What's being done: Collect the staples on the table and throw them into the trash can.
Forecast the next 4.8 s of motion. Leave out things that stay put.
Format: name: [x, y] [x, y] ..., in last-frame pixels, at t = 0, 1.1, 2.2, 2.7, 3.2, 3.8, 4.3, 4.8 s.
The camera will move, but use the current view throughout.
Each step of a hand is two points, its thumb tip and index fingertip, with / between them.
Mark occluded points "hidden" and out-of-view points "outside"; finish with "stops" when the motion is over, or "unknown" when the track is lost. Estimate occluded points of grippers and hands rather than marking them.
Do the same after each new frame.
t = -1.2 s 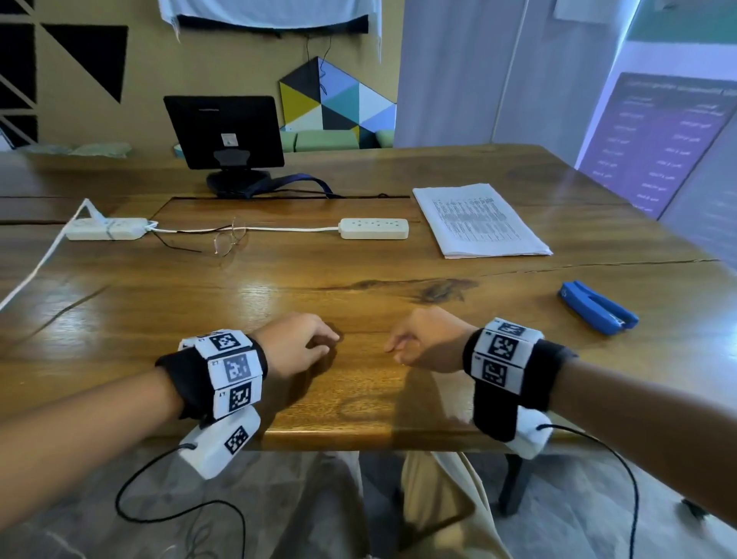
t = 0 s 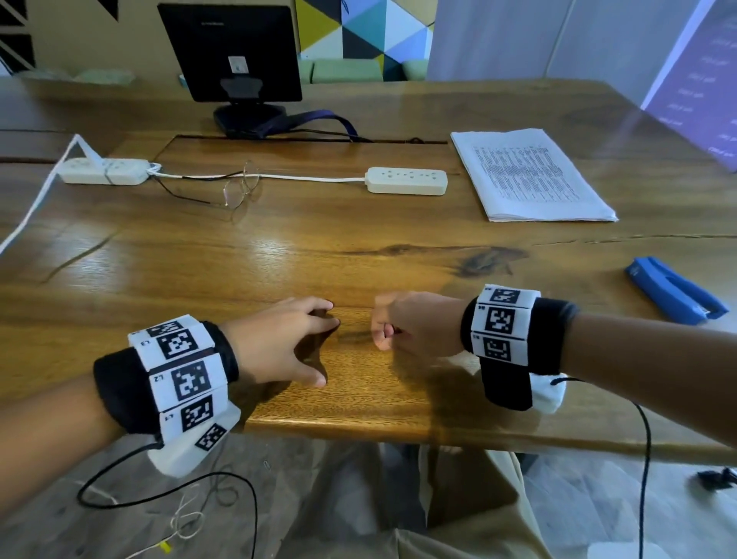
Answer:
left hand: [334, 378]/[348, 311] [332, 378]/[347, 311] [392, 344]/[396, 335] [393, 338]/[394, 335] [399, 327]/[394, 327] [392, 327]/[391, 325] stops
right hand: [388, 332]/[386, 351] [386, 340]/[388, 343] [423, 331]/[423, 339] [424, 330]/[425, 338] [426, 334]/[427, 342] [425, 341]/[424, 345] [400, 339]/[399, 339] [396, 343]/[396, 333]

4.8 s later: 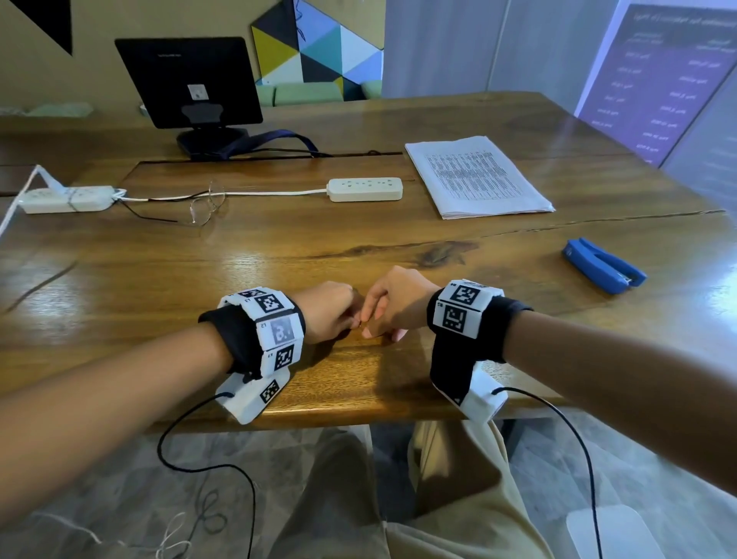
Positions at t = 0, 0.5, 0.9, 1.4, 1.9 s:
small metal staples: [360, 325] [361, 326] [365, 328] [539, 350] hidden
left hand: [360, 317]/[355, 318] [342, 313]/[344, 311] [345, 315]/[345, 313] [426, 351]/[437, 337] unknown
right hand: [362, 333]/[362, 324] [362, 330]/[357, 324] [364, 330]/[361, 328] [531, 348]/[537, 348] unknown

